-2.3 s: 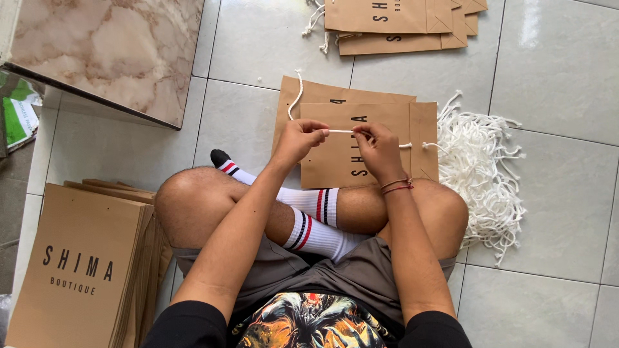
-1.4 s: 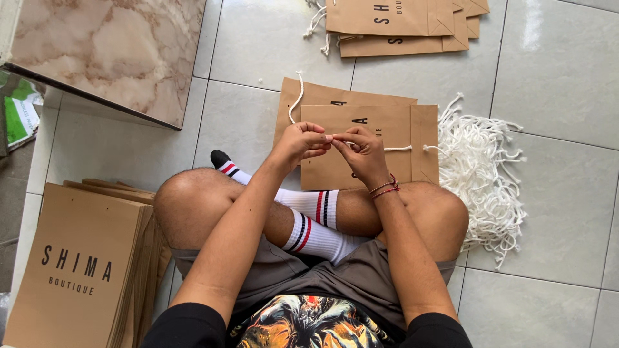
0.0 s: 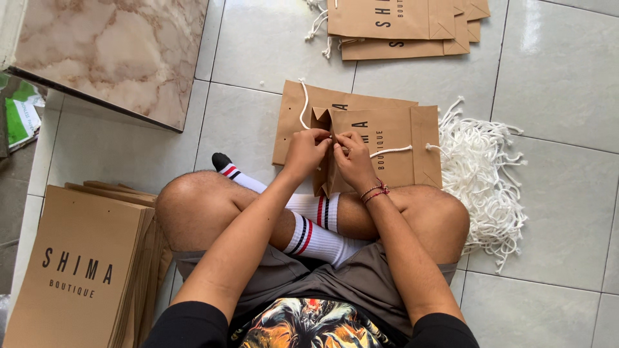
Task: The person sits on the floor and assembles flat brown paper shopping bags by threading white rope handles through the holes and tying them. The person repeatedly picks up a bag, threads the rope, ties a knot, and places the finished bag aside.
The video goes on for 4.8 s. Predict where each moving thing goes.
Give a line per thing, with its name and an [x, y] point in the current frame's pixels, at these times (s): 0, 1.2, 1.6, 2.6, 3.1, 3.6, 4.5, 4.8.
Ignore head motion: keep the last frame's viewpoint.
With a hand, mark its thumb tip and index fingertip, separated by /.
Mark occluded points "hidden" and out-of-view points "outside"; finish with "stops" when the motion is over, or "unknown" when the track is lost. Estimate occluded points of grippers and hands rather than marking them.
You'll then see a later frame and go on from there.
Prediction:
white rope handle: [381, 152] [335, 143] [340, 132] [343, 138] [344, 136] [378, 122] [337, 130] [340, 130]
left hand: [328, 140]/[329, 134] [327, 139]/[334, 140] [338, 138]/[337, 136] [339, 138]/[341, 133] [340, 138]/[342, 132] [315, 140]/[311, 132] [337, 150]/[336, 145] [334, 143]/[330, 134]
right hand: [336, 146]/[332, 135] [338, 143]/[340, 135] [339, 139]/[339, 128] [347, 133]/[346, 131] [329, 147]/[340, 134] [436, 120]/[438, 112] [339, 158]/[337, 138] [336, 150]/[338, 144]

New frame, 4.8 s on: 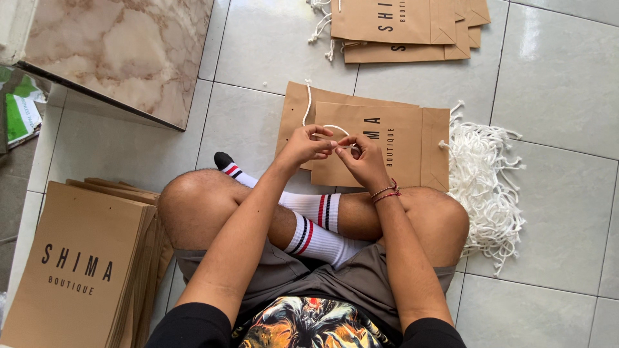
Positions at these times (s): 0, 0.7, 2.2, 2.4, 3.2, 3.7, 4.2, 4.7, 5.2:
white rope handle: [341, 131] [341, 132] [350, 134] [350, 134] [330, 140] [332, 143] [335, 141] [343, 137] [341, 138]
left hand: [335, 145]/[332, 135] [336, 144]/[336, 139] [322, 160]/[323, 157] [324, 158]/[323, 159] [326, 122]/[331, 118] [328, 139]/[328, 131] [333, 142]/[335, 145] [340, 143]/[342, 138] [342, 142]/[342, 142]
right hand: [337, 151]/[339, 146] [339, 151]/[340, 144] [331, 163]/[326, 158] [329, 164]/[325, 157] [325, 168]/[323, 148] [342, 150]/[336, 145] [341, 145]/[339, 146] [350, 138]/[349, 136] [346, 142]/[346, 140]

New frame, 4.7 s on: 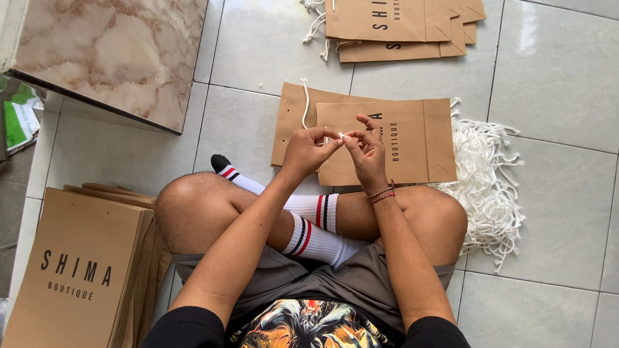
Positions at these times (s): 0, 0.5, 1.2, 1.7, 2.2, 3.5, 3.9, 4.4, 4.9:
brown paper shopping bag: [386, 141] [386, 141] [386, 141] [380, 138] [376, 142] [358, 120] [369, 122] [401, 3] [401, 3]
brown paper shopping bag: [297, 110] [297, 110] [297, 110] [297, 110] [297, 110] [297, 110] [297, 110] [350, 134] [348, 139]
white rope handle: [339, 136] [337, 137] [340, 139] [319, 158] [314, 169] [303, 132] [310, 112] outside outside
left hand: [336, 143]/[338, 138] [338, 142]/[338, 142] [338, 143]/[339, 140] [323, 134]/[323, 124] [313, 142]/[309, 141] [292, 119]/[302, 133] [305, 135]/[298, 101] [297, 141]/[285, 124] [287, 146]/[283, 129]
right hand: [346, 137]/[345, 136] [342, 141]/[342, 139] [346, 140]/[345, 139] [331, 164]/[322, 154] [328, 171]/[317, 164] [397, 133]/[429, 119] [427, 146]/[432, 124] [423, 154]/[424, 144] [440, 142]/[440, 140]

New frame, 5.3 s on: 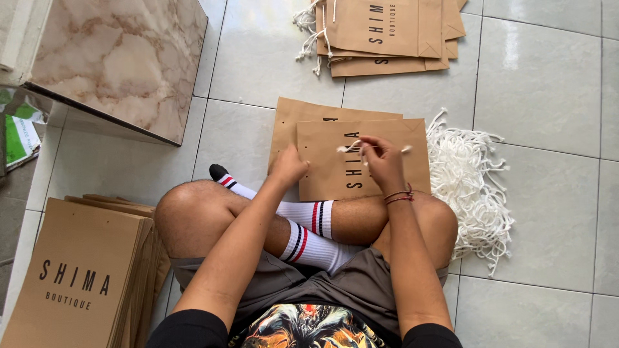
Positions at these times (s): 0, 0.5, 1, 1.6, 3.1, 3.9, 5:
white rope handle: [362, 148] [338, 143] [373, 158] [373, 158] [373, 155] [321, 145] [331, 141]
left hand: [306, 162]/[296, 154] [318, 141]/[318, 137] [328, 153]/[328, 147] [310, 153]/[306, 148] [320, 148]/[320, 146] [323, 152]/[324, 140] [330, 148]/[332, 145]
right hand: [364, 147]/[359, 140] [349, 147]/[348, 141] [332, 160]/[332, 151] [330, 156]/[330, 156] [328, 155]/[321, 145] [326, 151]/[329, 145] [335, 143]/[334, 140]

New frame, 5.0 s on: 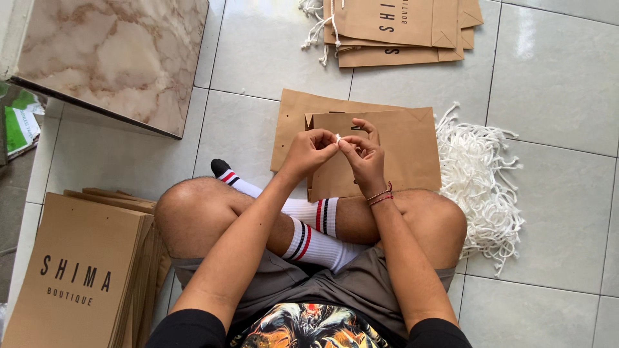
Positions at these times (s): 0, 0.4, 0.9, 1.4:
white rope handle: [338, 138] [336, 139] [315, 145] [344, 136]
left hand: [336, 146]/[338, 142] [337, 144]/[339, 140] [326, 143]/[323, 132] [314, 141]/[310, 135]
right hand: [341, 141]/[340, 138] [342, 141]/[342, 140] [327, 153]/[328, 150] [378, 131]/[380, 126]

